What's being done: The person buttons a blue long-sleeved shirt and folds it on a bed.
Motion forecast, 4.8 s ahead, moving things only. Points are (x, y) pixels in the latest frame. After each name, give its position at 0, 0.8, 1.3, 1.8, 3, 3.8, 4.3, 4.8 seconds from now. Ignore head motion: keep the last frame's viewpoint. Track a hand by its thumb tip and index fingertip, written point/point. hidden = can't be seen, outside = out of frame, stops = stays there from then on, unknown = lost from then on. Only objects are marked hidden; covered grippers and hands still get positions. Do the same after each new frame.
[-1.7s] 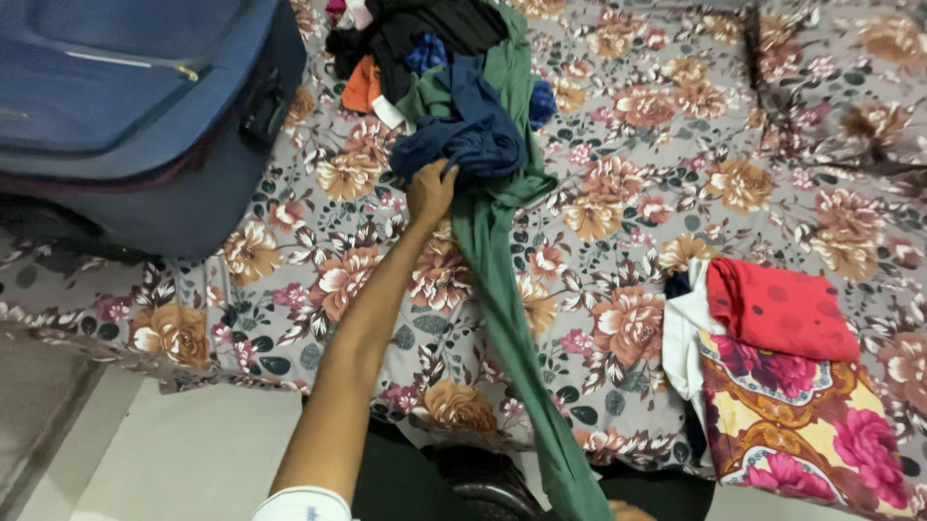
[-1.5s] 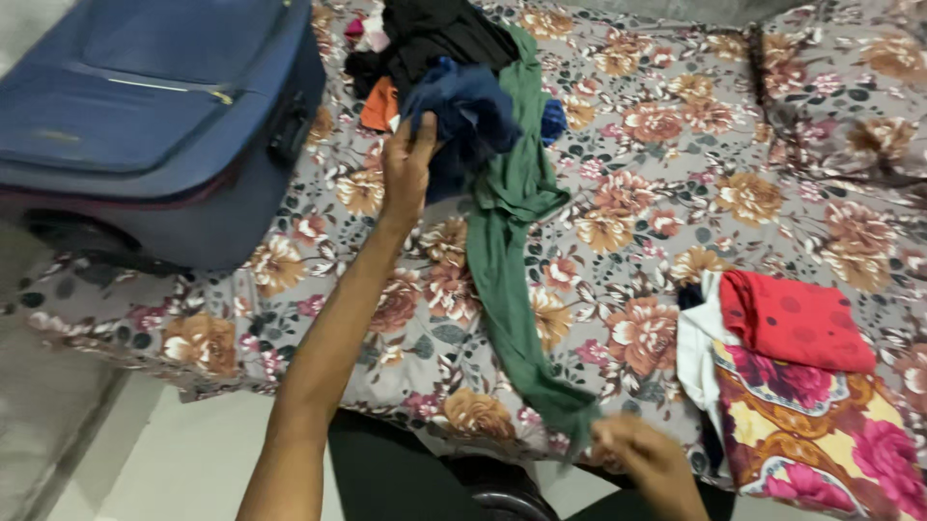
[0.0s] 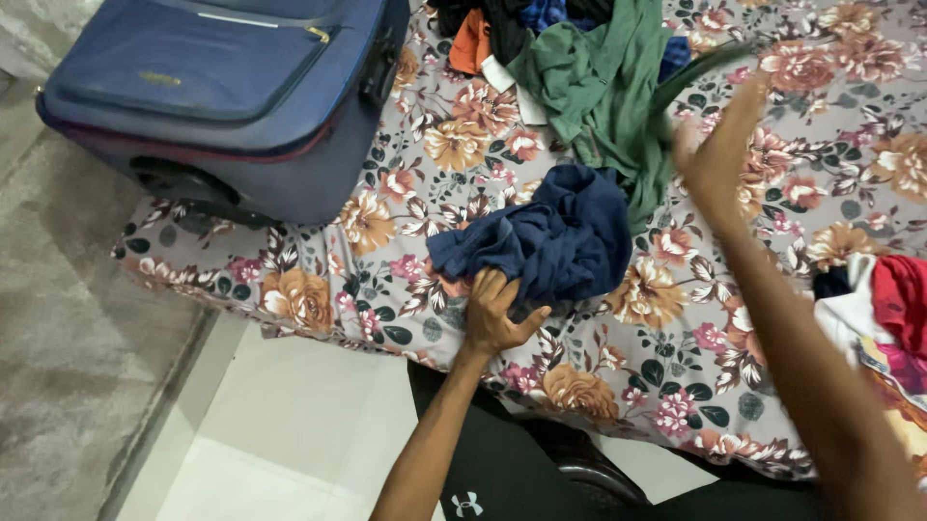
navy blue button shirt: (547, 239) (646, 314) (670, 320) (635, 293) (624, 289) (632, 325) (643, 352) (643, 359)
left hand: (550, 308)/(526, 277) (523, 310)/(505, 278) (560, 208)/(527, 210) (551, 340)/(538, 320) unknown
right hand: (689, 128)/(746, 90) (839, 322)/(831, 323) (879, 252)/(896, 235) (675, 387)/(697, 358) (614, 383)/(615, 372) (640, 402)/(634, 391) (666, 422)/(656, 408) (661, 430)/(651, 415)

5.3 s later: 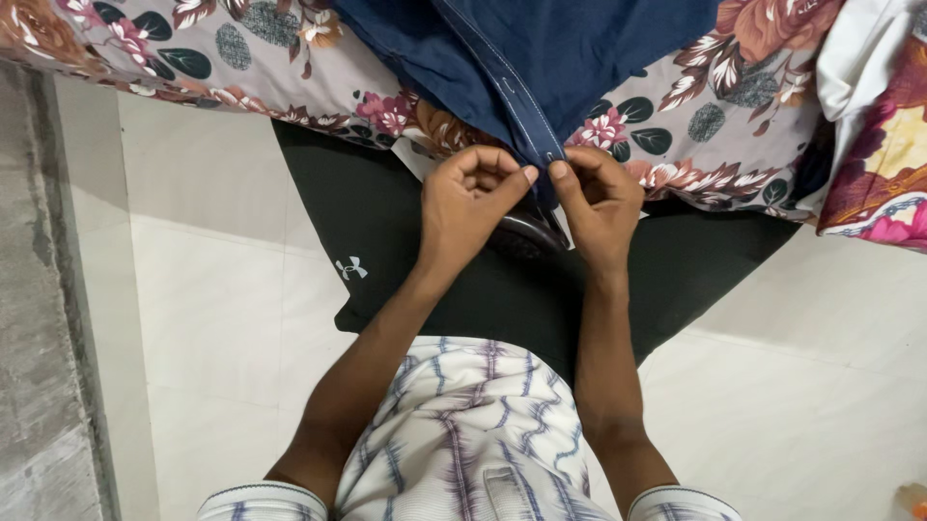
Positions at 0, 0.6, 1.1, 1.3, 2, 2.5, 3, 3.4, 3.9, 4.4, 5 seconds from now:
navy blue button shirt: (536, 52) (541, 44) (532, 43) (525, 44) (522, 22) outside (518, 2) (520, 2) (521, 5) (529, 16) (530, 28)
left hand: (531, 175)/(521, 174) (531, 186)/(538, 179) (518, 186)/(526, 177) (514, 180)/(521, 173) (507, 164)/(508, 160) (500, 153)/(502, 151) (507, 153)/(504, 158) (498, 155)/(488, 158) (489, 158)/(499, 158) (489, 159)/(498, 164) (495, 160)/(496, 173)
right hand: (557, 168)/(558, 154) (548, 183)/(559, 174) (532, 184)/(540, 165) (520, 182)/(527, 161) (511, 166)/(516, 156) (511, 161)/(515, 151) (506, 158)/(509, 162) (499, 159)/(498, 163) (509, 161)/(501, 158) (518, 165)/(512, 146) (519, 161)/(513, 146)

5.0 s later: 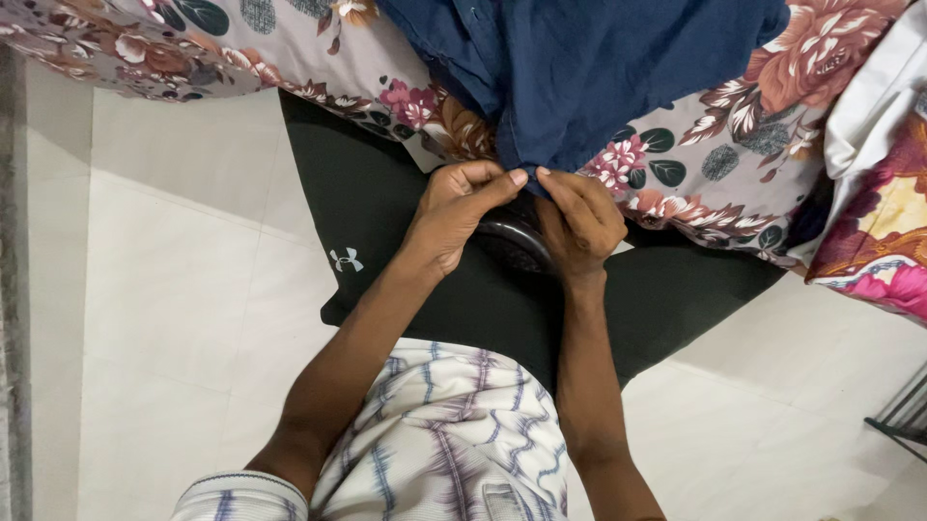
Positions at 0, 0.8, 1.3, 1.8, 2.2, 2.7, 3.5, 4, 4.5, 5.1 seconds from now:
navy blue button shirt: (579, 58) (576, 52) (575, 53) (569, 55) (567, 54) (572, 49) outside outside outside (555, 52)
left hand: (520, 178)/(518, 190) (534, 186)/(517, 186) (543, 214)/(533, 206) (507, 176)/(508, 166) (509, 169)/(513, 158) (542, 216)/(542, 191) outside unknown
right hand: (541, 183)/(544, 168) (549, 186)/(555, 180) (556, 177)/(568, 171) (522, 173)/(536, 148) (524, 171)/(532, 147) (538, 174)/(546, 156) (570, 166)/(576, 147) (558, 178)/(564, 162) (557, 161)/(564, 145) (542, 190)/(551, 176)

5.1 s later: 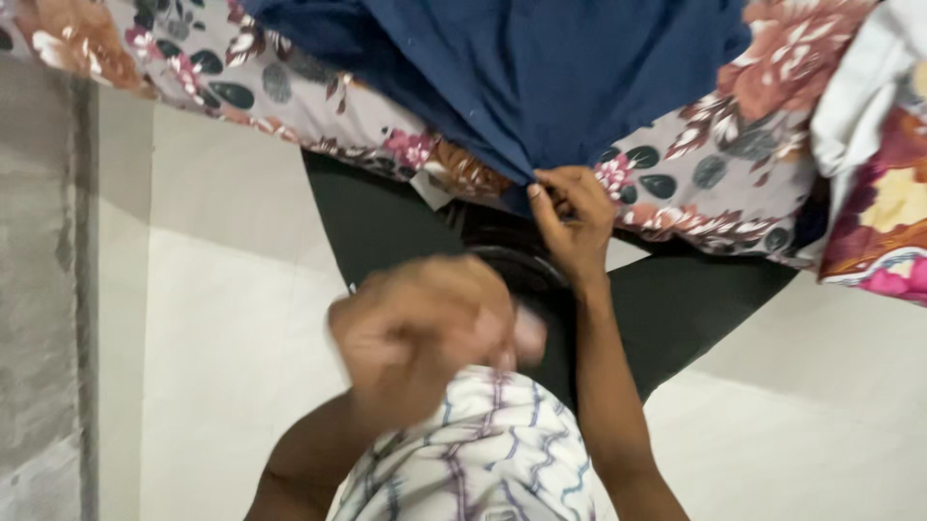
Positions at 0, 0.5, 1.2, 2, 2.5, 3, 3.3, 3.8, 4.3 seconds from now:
navy blue button shirt: (529, 61) (543, 90) (547, 87) (543, 89) (547, 92) (542, 96) (539, 95) (544, 88) (542, 83)
left hand: (468, 317)/(490, 318) (517, 202)/(519, 185) (524, 199)/(526, 182) (518, 200)/(516, 192) (517, 204)/(520, 194) (503, 202)/(513, 199) (499, 199)/(508, 198) (508, 196)/(513, 197) (509, 199)/(514, 206)
right hand: (535, 185)/(540, 172) (534, 197)/(537, 184) (534, 197)/(535, 179) (530, 202)/(529, 186) (535, 204)/(531, 188) (517, 204)/(518, 192) (508, 205)/(510, 191) (517, 195)/(524, 190) (526, 192)/(526, 190)

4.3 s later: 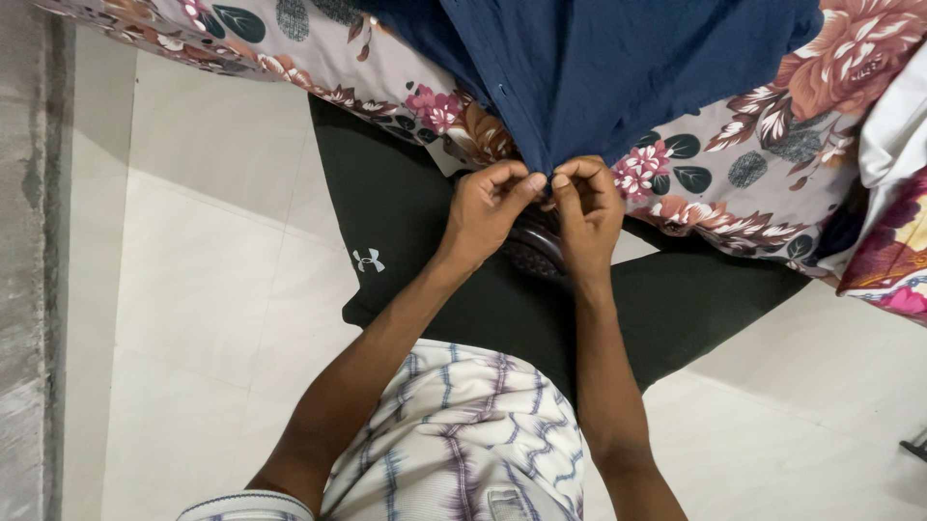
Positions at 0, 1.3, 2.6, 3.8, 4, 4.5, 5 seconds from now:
navy blue button shirt: (594, 55) (586, 10) outside outside outside outside outside
left hand: (540, 179)/(543, 188) (497, 97)/(499, 88) (505, 118)/(510, 115) (497, 117)/(513, 117) (498, 115)/(514, 116) (499, 121)/(510, 126) (532, 149)/(528, 146)
right hand: (558, 174)/(559, 172) (508, 101)/(514, 77) (537, 125)/(535, 110) (518, 119)/(523, 111) (509, 123)/(518, 108) (517, 121)/(518, 115) (529, 104)/(541, 99)

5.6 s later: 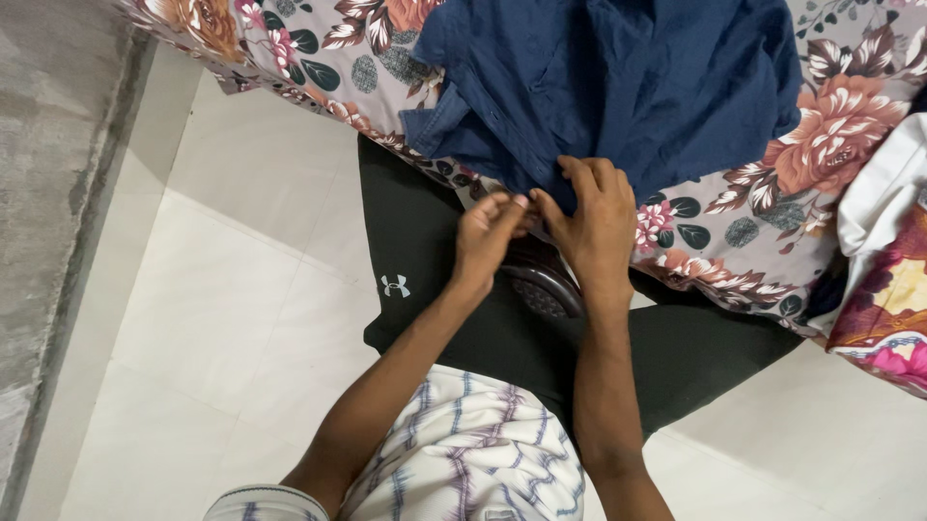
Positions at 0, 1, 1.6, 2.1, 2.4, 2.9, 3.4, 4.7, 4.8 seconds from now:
left hand: (523, 202)/(527, 203) (523, 181)/(516, 149) (518, 186)/(513, 187) (514, 182)/(524, 183) (505, 179)/(516, 180) (511, 179)/(522, 177) (511, 182)/(523, 178) (505, 183)/(513, 184) (506, 184)/(512, 184)
right hand: (535, 195)/(564, 161) (548, 178)/(549, 162) (560, 176)/(561, 168) (530, 192)/(533, 177) (521, 198)/(521, 175) (525, 191)/(533, 180) (526, 188)/(534, 174) (518, 189)/(525, 178) (517, 191)/(524, 182)

